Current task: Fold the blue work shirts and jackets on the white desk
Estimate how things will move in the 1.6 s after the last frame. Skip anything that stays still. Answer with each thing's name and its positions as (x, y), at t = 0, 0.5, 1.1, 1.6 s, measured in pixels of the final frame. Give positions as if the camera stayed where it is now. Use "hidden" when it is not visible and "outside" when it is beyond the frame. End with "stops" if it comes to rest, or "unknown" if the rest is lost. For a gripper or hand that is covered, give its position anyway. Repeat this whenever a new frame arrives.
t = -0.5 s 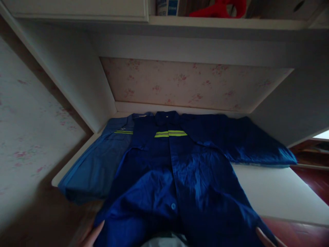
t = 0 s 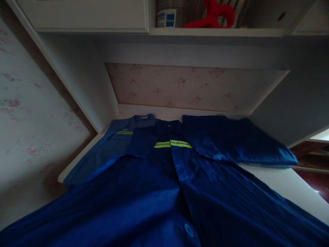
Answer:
dark blue work shirt with reflective stripe: hidden (170, 150) (170, 145) (187, 132)

